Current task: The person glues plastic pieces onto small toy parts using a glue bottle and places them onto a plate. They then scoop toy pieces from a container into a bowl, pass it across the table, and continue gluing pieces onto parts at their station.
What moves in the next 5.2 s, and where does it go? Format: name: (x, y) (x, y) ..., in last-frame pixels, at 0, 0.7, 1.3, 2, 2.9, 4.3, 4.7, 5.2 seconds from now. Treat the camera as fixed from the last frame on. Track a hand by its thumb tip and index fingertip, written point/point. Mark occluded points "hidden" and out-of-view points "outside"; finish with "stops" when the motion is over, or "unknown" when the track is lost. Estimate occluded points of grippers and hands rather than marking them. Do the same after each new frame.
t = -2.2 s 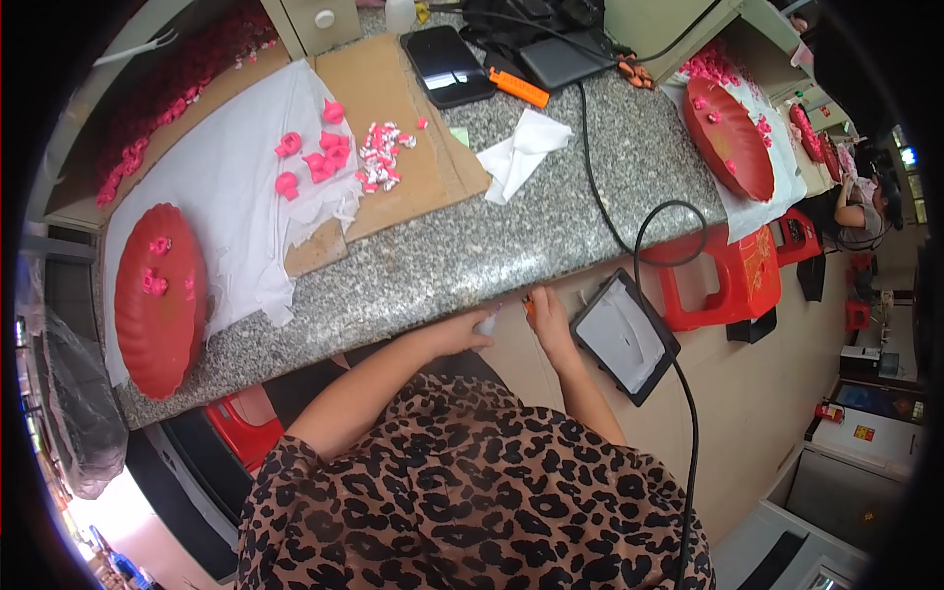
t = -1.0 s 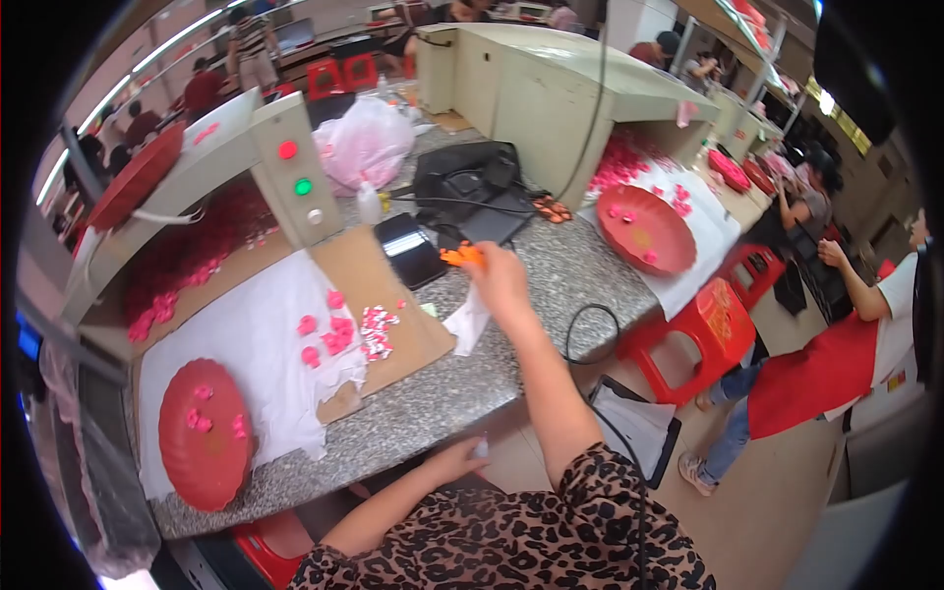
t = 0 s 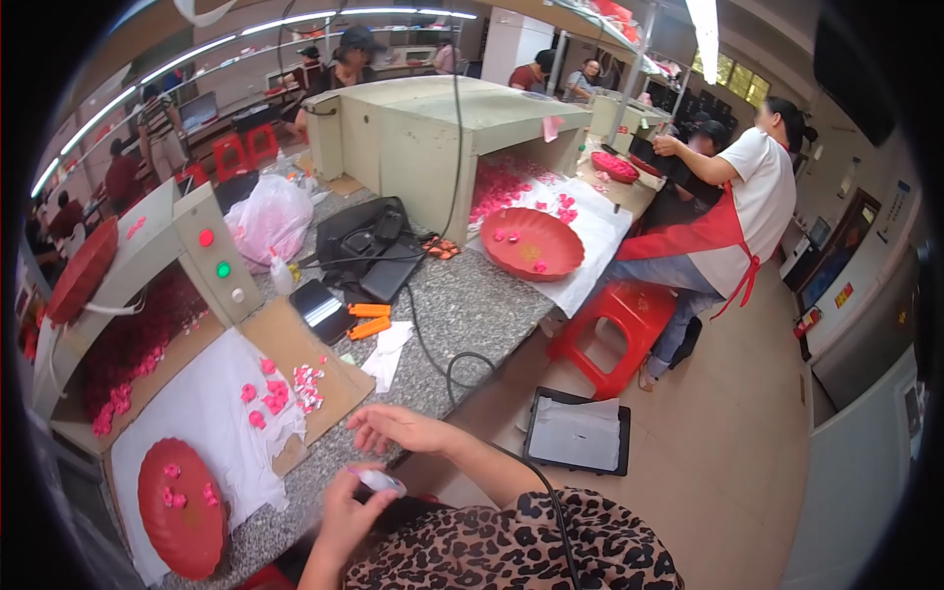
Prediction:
translucent glue bottle with fine nozzle: (379, 481) (292, 444) (326, 389) (316, 351) (308, 374) (298, 413) stops
small pink toy figure: (257, 419) (257, 419) (257, 419) (257, 419) (262, 431) (270, 442) stops
left hand: (396, 495)/(381, 474) (294, 468)/(284, 456) (291, 489)/(293, 486) (257, 443)/(253, 440) (268, 436)/(253, 428) (277, 443)/(264, 437) stops
right hand: (366, 433)/(354, 432) (303, 454)/(296, 442) (342, 380)/(329, 387) (326, 334)/(316, 351) (313, 355)/(308, 362) (293, 419)/(297, 405) stops

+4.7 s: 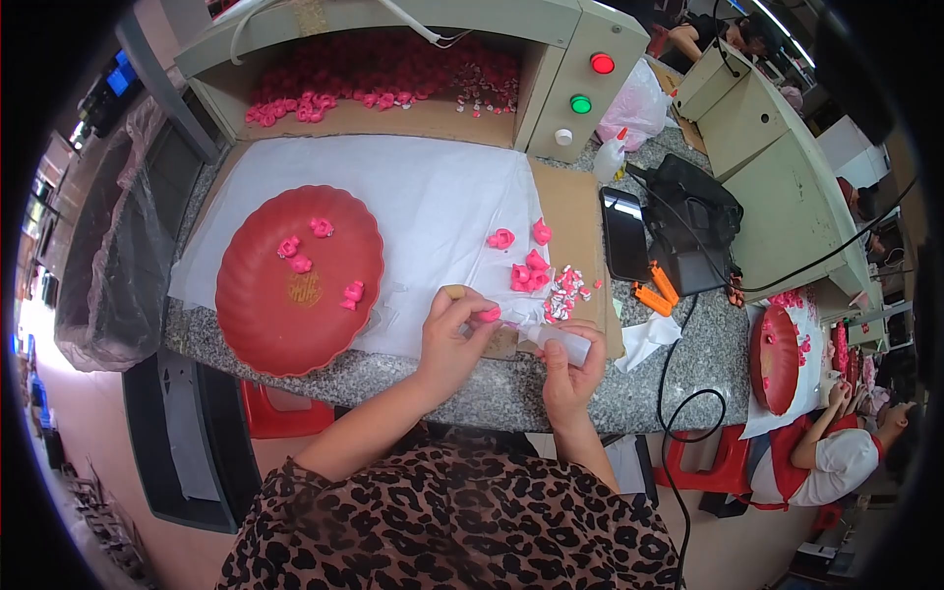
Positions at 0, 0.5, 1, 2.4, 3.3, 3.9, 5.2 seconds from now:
right hand: (550, 345)/(567, 333) (552, 341)/(565, 332) (555, 338)/(570, 329) (569, 331)/(582, 325) (569, 332)/(581, 327) unknown

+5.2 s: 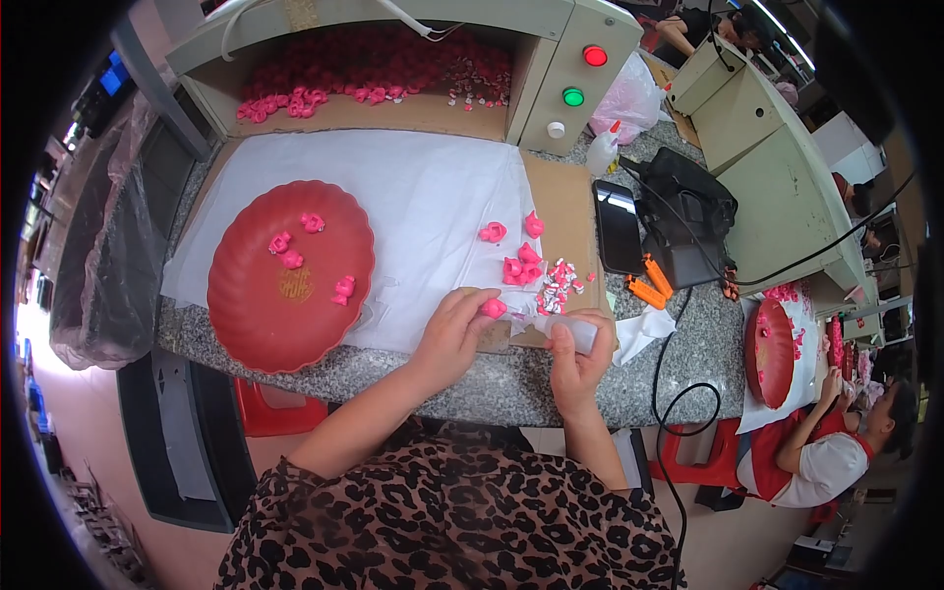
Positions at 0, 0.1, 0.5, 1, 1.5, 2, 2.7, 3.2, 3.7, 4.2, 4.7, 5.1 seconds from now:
translucent glue bottle with fine nozzle: (571, 332) (571, 331) (577, 326) (576, 325) (593, 304) (615, 338) (602, 292) (574, 334) (552, 346) (544, 347) stops
small pink toy figure: (493, 307) (493, 308) (494, 311) (495, 310) (493, 313) (484, 311) (502, 318) (501, 324) (503, 327) (502, 329) (502, 334) (511, 332)
tiny pink and white plastic piece: hidden hidden hidden hidden hidden hidden hidden (539, 319) (512, 331) (509, 331) hidden hidden
left hand: (490, 321)/(496, 297) (489, 321)/(496, 296) (485, 325)/(500, 294) (487, 324)/(501, 296) (497, 331)/(495, 307) (502, 326)/(485, 313) (508, 334)/(503, 322) (505, 340)/(511, 316) (500, 327)/(506, 318) (502, 335)/(505, 326) (501, 339)/(504, 330) (518, 340)/(537, 329)
right hand: (560, 328)/(572, 324) (561, 328)/(573, 323) (571, 320)/(577, 319) (568, 318)/(575, 317) (610, 306)/(600, 298) (635, 335)/(609, 324) (583, 295)/(591, 293) (548, 325)/(547, 324) (522, 335)/(524, 334) (518, 340)/(519, 339) (514, 334)/(511, 332) (529, 333)/(523, 333)

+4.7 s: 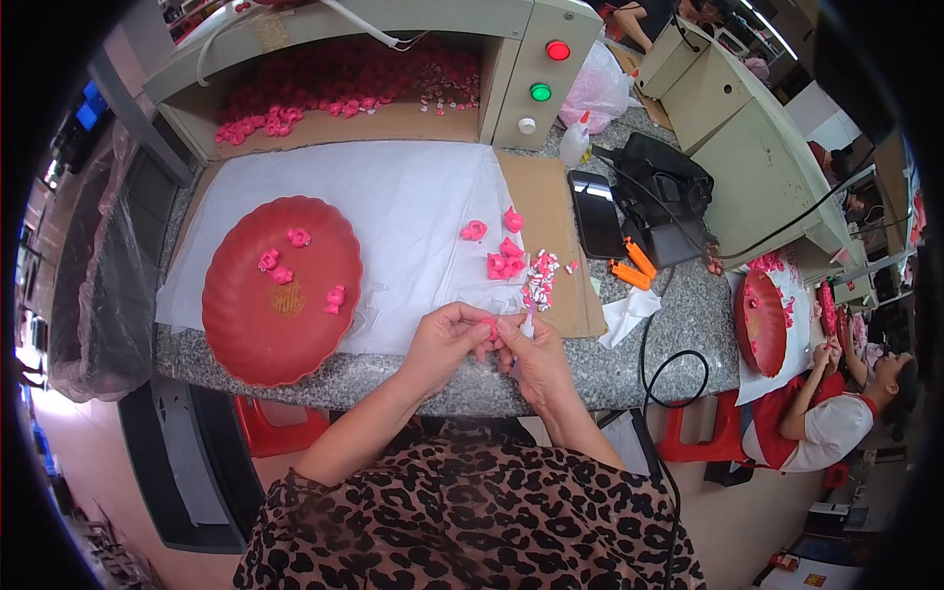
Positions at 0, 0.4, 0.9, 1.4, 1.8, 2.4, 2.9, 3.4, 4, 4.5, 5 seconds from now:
translucent glue bottle with fine nozzle: (527, 330) (531, 330) (526, 334) (533, 353) (540, 339) (556, 335) (544, 338) (552, 338) (549, 326) (537, 297) (529, 324)
small pink toy figure: (491, 327) (500, 325) (491, 326) (487, 314) (320, 286) (275, 217) stops
small pink toy figure: (474, 230) (474, 230) (474, 230) (474, 230) (474, 230) (474, 230) (474, 230) (474, 230) (465, 236) (447, 302) (445, 305)
red scalloped plate: (282, 291) (282, 291) (282, 291) (282, 291) (282, 291) (282, 291) (282, 291) (267, 268) stops
left hand: (491, 332)/(493, 324) (507, 331)/(525, 319) (503, 329)/(518, 328) (487, 322)/(502, 316) (316, 299)/(338, 282) (506, 279)/(488, 246) (406, 325)/(412, 290) (341, 282)/(334, 277) (479, 247)/(476, 225) (461, 317)/(459, 295) (456, 316)/(449, 300)
right hand: (503, 326)/(500, 324) (517, 323)/(512, 324) (509, 326)/(504, 332) (538, 313)/(515, 326) (551, 325)/(532, 310) (571, 320)/(550, 304) (561, 317)/(539, 305) (567, 321)/(544, 312) (562, 321)/(551, 307) (540, 300)/(534, 288) (516, 324)/(526, 313)

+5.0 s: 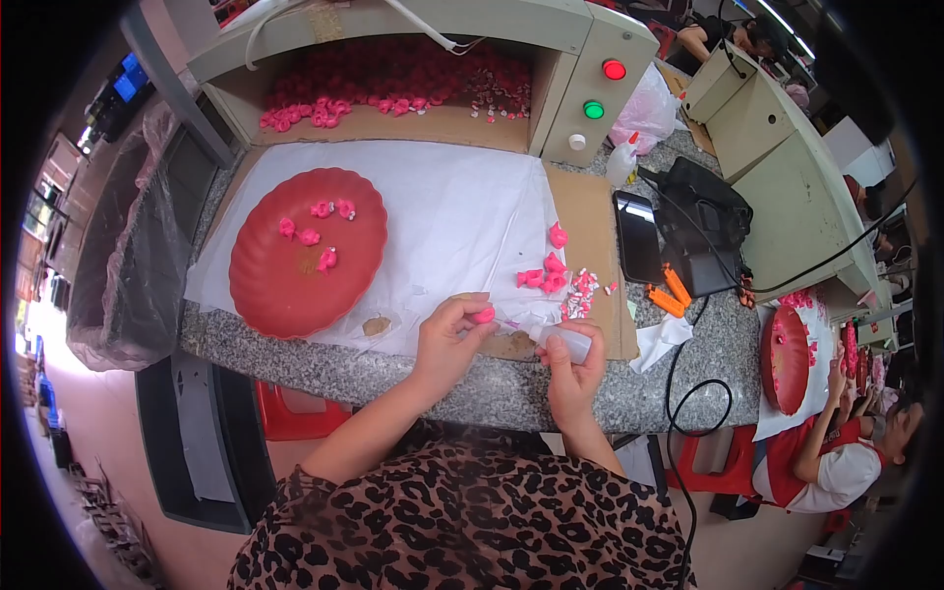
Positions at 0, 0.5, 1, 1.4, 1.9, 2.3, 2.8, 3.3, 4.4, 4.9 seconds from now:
translucent glue bottle with fine nozzle: (566, 342) (558, 344) (556, 344) (561, 340) (580, 330) (570, 332) (570, 332) (570, 334) (606, 313) (630, 337)
small pink toy figure: (484, 314) (485, 316) (484, 315) (483, 315) (492, 319) (492, 324) (491, 324) (490, 322) (483, 318) (517, 328)
left hand: (494, 327)/(488, 310) (496, 328)/(490, 312) (494, 327)/(488, 310) (495, 329)/(490, 310) (491, 330)/(504, 312) (486, 334)/(505, 315) (486, 334)/(505, 317) (485, 333)/(502, 315) (489, 335)/(486, 316) (530, 345)/(521, 331)
right hand: (554, 342)/(565, 331) (544, 344)/(556, 334) (541, 346)/(555, 335) (550, 339)/(561, 331) (573, 328)/(578, 321) (559, 331)/(566, 323) (560, 330)/(566, 323) (560, 334)/(567, 328) (615, 312)/(609, 299) (608, 334)/(609, 338)

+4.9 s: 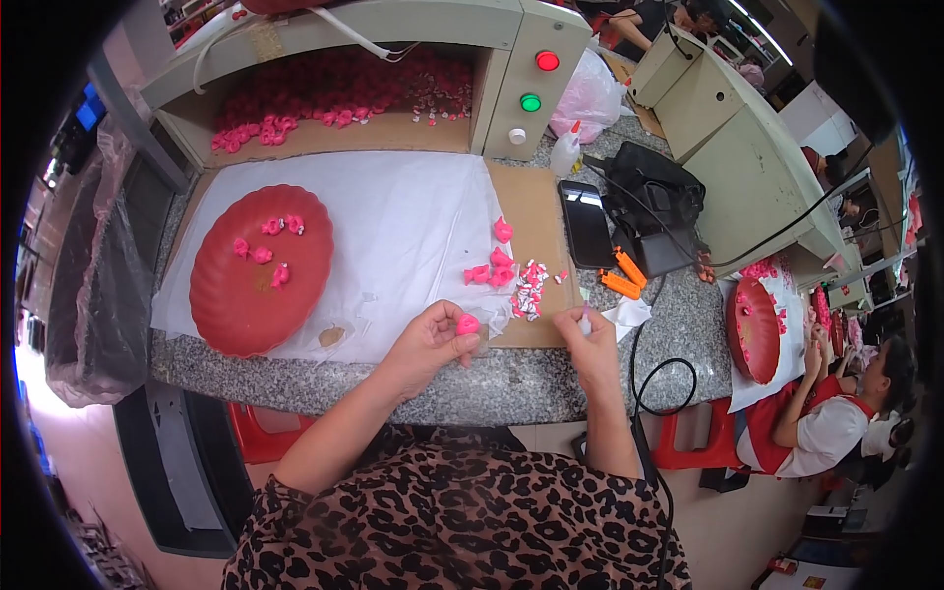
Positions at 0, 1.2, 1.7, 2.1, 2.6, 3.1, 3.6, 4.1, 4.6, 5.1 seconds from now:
translucent glue bottle with fine nozzle: (584, 323) (532, 342) (523, 346) (519, 342) (517, 358) (511, 353) (505, 360) (500, 361) (519, 349) (534, 340)
small pink toy figure: (466, 324) (472, 336) (470, 338) (470, 342) (478, 342) (473, 341) (471, 340) (462, 346) (414, 315) (215, 270)
left hand: (480, 340)/(470, 328) (476, 342)/(480, 329) (476, 346)/(477, 334) (477, 349)/(479, 337) (481, 354)/(491, 338) (481, 347)/(494, 346) (480, 346)/(491, 347) (471, 341)/(487, 341) (402, 315)/(434, 314) (477, 293)/(473, 269)
right hand: (561, 322)/(563, 327) (498, 341)/(498, 337) (492, 341)/(491, 338) (491, 342)/(489, 340) (499, 340)/(495, 342) (488, 346)/(480, 351) (490, 341)/(481, 350) (490, 335)/(476, 344) (523, 334)/(512, 320) (548, 325)/(532, 310)

